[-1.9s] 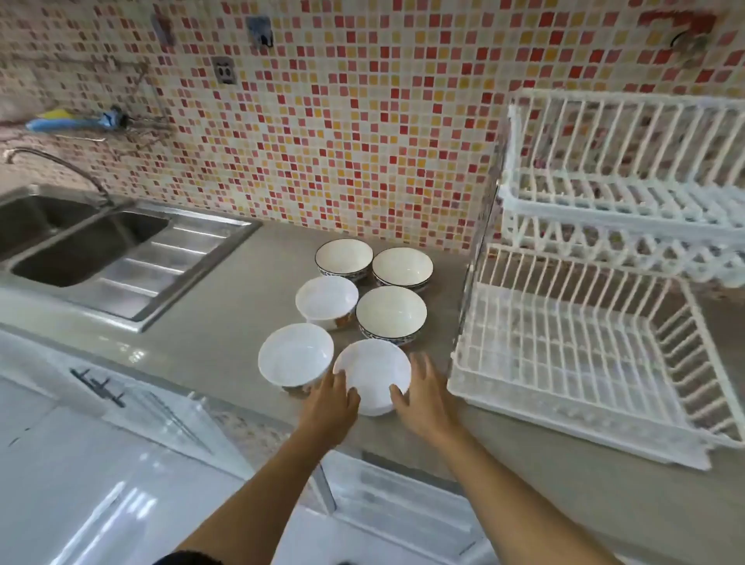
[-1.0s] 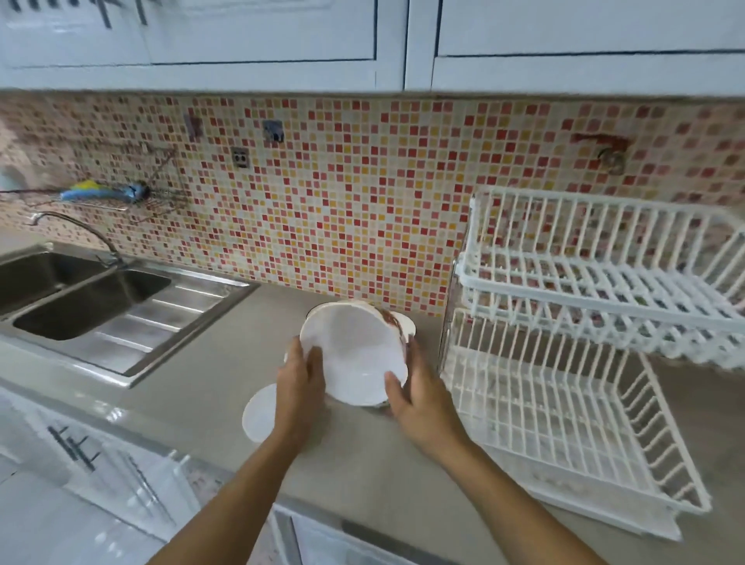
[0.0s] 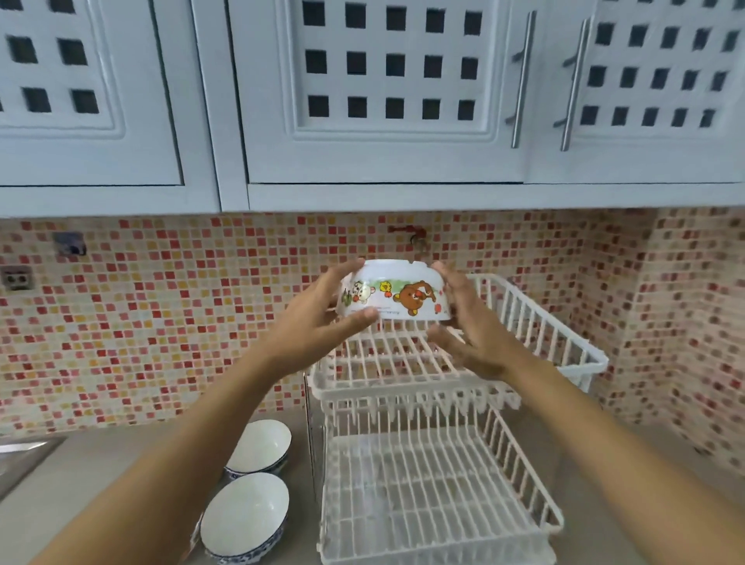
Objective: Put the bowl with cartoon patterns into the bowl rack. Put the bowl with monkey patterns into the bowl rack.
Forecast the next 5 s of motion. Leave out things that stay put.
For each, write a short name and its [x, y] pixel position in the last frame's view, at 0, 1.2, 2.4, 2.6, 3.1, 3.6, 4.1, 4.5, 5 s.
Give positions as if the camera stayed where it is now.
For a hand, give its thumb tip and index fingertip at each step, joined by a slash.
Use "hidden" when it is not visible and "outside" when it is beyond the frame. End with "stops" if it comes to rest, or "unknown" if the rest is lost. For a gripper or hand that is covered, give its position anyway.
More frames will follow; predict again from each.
white bowl with colorful cartoon bear pattern: [393, 291] [391, 333] [384, 351] stops
white bowl with monkey print and lettering: outside outside outside outside outside [122, 343] [356, 261] [397, 293] [395, 321]
left hand: [383, 311]/[368, 262] [382, 357]/[378, 310] outside outside outside [107, 371]/[92, 342] [341, 271]/[334, 237] [399, 308]/[385, 267] [395, 347]/[381, 301]
right hand: [428, 317]/[428, 263] [409, 348]/[396, 306] outside/[171, 525] outside outside [192, 352]/[198, 303] [398, 281]/[373, 224] [413, 327]/[403, 269] [413, 347]/[398, 303]

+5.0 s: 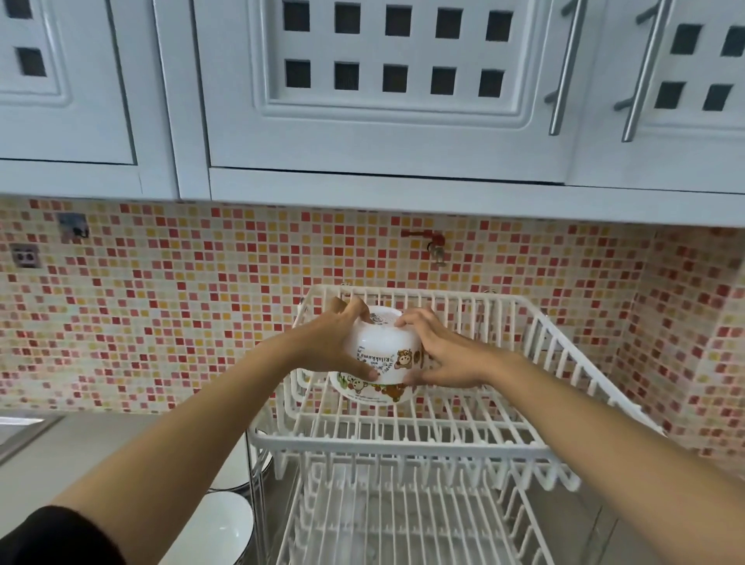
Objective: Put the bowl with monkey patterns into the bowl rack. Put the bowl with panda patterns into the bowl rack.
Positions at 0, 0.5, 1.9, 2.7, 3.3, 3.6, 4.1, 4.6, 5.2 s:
white bowl with monkey print and lettering: [383, 346] [367, 353] stops
white bowl with small cartoon animal print: [131, 535] [131, 535] [124, 545] [90, 331] [334, 270] [389, 293] [381, 317] [383, 357] [384, 368]
left hand: [377, 379]/[370, 319] [343, 324]/[344, 277] outside [24, 363]/[34, 346] [287, 231]/[306, 217] [390, 311]/[378, 260] [389, 362]/[367, 293] [370, 414]/[362, 354] [367, 420]/[364, 338]
right hand: [399, 382]/[389, 324] [360, 342]/[366, 277] [157, 520]/[163, 500] [62, 308]/[110, 296] [295, 311]/[321, 228] [395, 339]/[392, 256] [412, 377]/[402, 277] [414, 412]/[405, 341] [424, 415]/[412, 324]

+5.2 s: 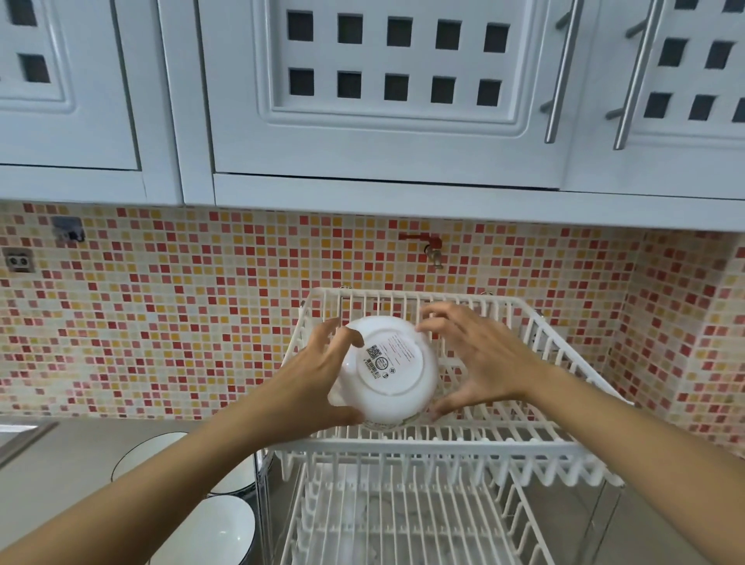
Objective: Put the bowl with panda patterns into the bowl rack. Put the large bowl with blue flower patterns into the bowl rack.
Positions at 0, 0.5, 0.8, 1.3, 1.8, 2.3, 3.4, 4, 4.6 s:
large bowl with blue flower pattern: [209, 532] [209, 532] [209, 532] [198, 548] [178, 516] [56, 345] [533, 301] [511, 340] [502, 363]
left hand: [372, 421]/[367, 340] [224, 270]/[220, 249] [111, 340]/[120, 351] [159, 538]/[134, 544] [118, 551]/[114, 536] outside [514, 338]/[500, 274] [485, 378]/[483, 294] [483, 397]/[473, 323]
right hand: [427, 415]/[414, 326] [263, 252]/[286, 227] [150, 331]/[190, 307] [218, 531]/[263, 523] [207, 546]/[224, 496] [132, 354]/[141, 277] [577, 336]/[553, 257] [531, 369]/[518, 316] [526, 390]/[500, 313]

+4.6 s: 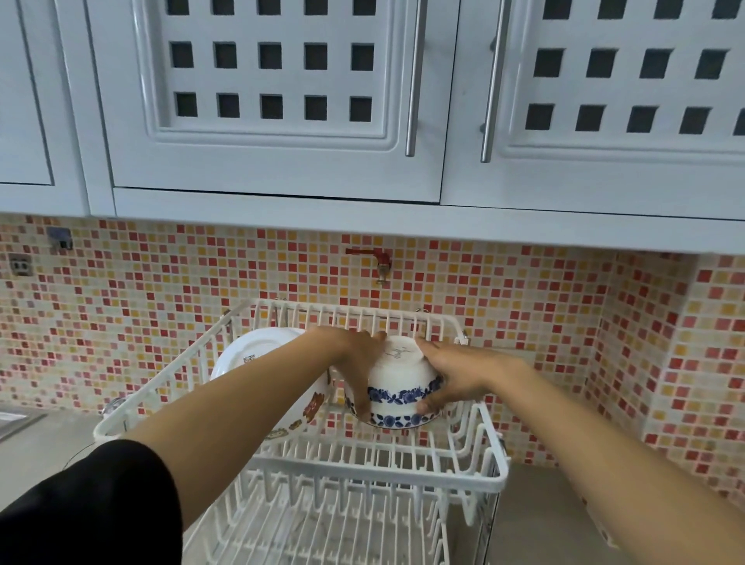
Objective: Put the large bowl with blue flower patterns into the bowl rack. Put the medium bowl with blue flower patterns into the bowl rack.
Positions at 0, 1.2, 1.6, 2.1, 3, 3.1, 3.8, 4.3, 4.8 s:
large bowl with blue flower pattern: [396, 382] [373, 403] stops
medium bowl with blue flower pattern: [187, 470] [187, 470] [187, 470] [186, 471] [155, 453] [132, 424] [127, 260] [382, 288] [407, 343]
left hand: [368, 417]/[387, 340] [129, 307]/[153, 276] [1, 337]/[26, 328] [106, 465]/[101, 478] [85, 409]/[93, 417] [51, 385]/[66, 387] outside [286, 300]/[299, 250] [375, 361]/[382, 307]
right hand: [413, 412]/[412, 331] [191, 308]/[205, 269] [53, 344]/[95, 304] [158, 458]/[187, 464] [131, 455]/[154, 428] [102, 430]/[126, 402] [81, 271]/[63, 200] [383, 313]/[357, 232] [398, 369]/[407, 313]

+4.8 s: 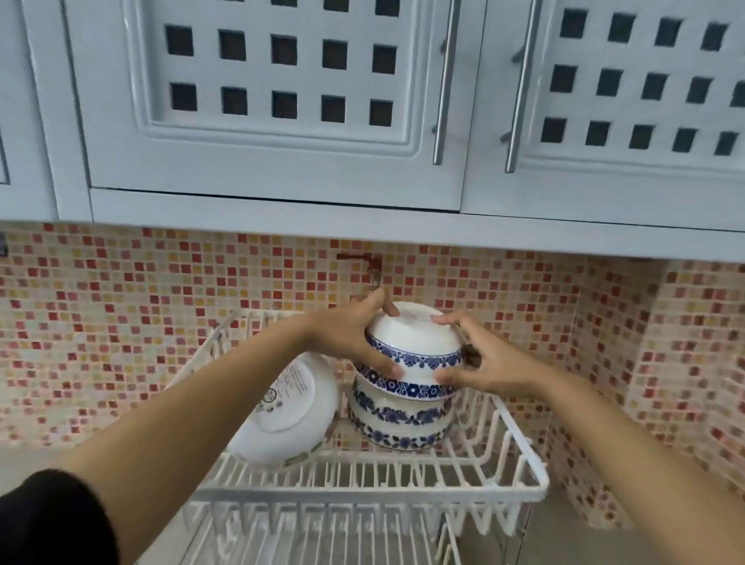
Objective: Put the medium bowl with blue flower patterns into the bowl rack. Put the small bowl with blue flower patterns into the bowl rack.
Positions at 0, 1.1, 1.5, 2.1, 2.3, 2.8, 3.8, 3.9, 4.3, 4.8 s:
medium bowl with blue flower pattern: [410, 350] [406, 385] [407, 373] stops
small bowl with blue flower pattern: [61, 508] [61, 508] [61, 508] [61, 508] [61, 508] [66, 502] outside outside [180, 242] [442, 300]
left hand: [398, 373]/[398, 316] [388, 375]/[390, 310] [207, 294]/[214, 301] outside outside [17, 516]/[9, 527] outside outside [29, 194]/[84, 208] [420, 338]/[421, 248]
right hand: [428, 381]/[427, 322] [421, 402]/[416, 321] [232, 315]/[243, 282] [68, 418]/[106, 405] [73, 462]/[112, 461] [76, 521]/[98, 523] outside outside [263, 254]/[253, 199] [489, 336]/[493, 255]

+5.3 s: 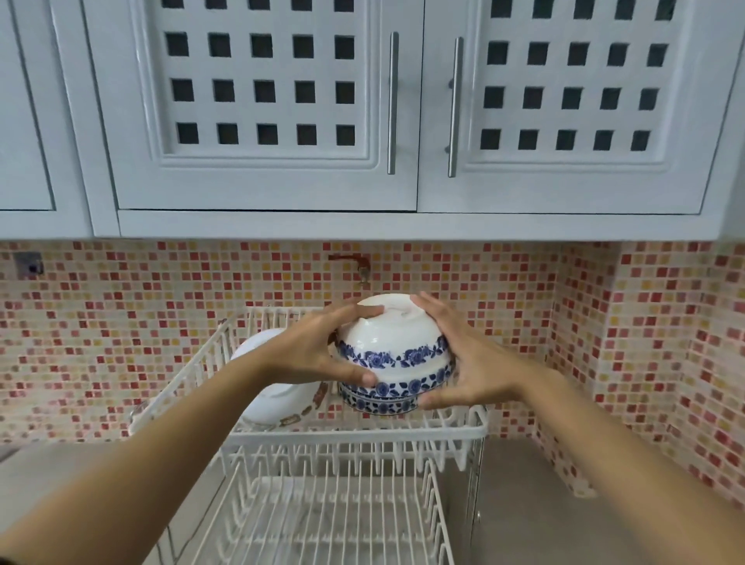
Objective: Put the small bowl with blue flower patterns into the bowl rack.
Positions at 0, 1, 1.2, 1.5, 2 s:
small bowl with blue flower pattern: [393, 345] [390, 369] [385, 367] stops
left hand: [378, 382]/[386, 309] [368, 411]/[383, 323] [358, 388]/[359, 305] [317, 389]/[300, 315] [306, 389]/[284, 320]
right hand: [419, 409]/[411, 296] [394, 426]/[400, 318] [391, 428]/[401, 316] [383, 420]/[403, 314] [380, 415]/[402, 316]

